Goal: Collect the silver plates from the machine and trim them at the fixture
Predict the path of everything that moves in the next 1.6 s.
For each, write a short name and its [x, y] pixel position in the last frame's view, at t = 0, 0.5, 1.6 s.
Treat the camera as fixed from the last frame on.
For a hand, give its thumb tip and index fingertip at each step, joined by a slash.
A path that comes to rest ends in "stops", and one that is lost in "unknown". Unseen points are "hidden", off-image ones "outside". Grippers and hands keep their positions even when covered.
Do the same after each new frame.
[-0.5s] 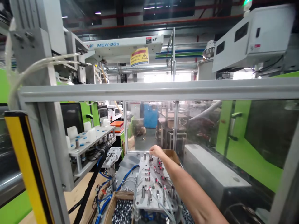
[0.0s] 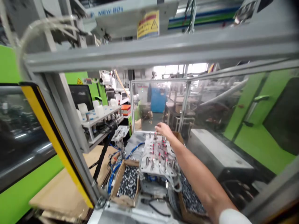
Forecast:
right hand: [156, 127]/[156, 127] outside outside

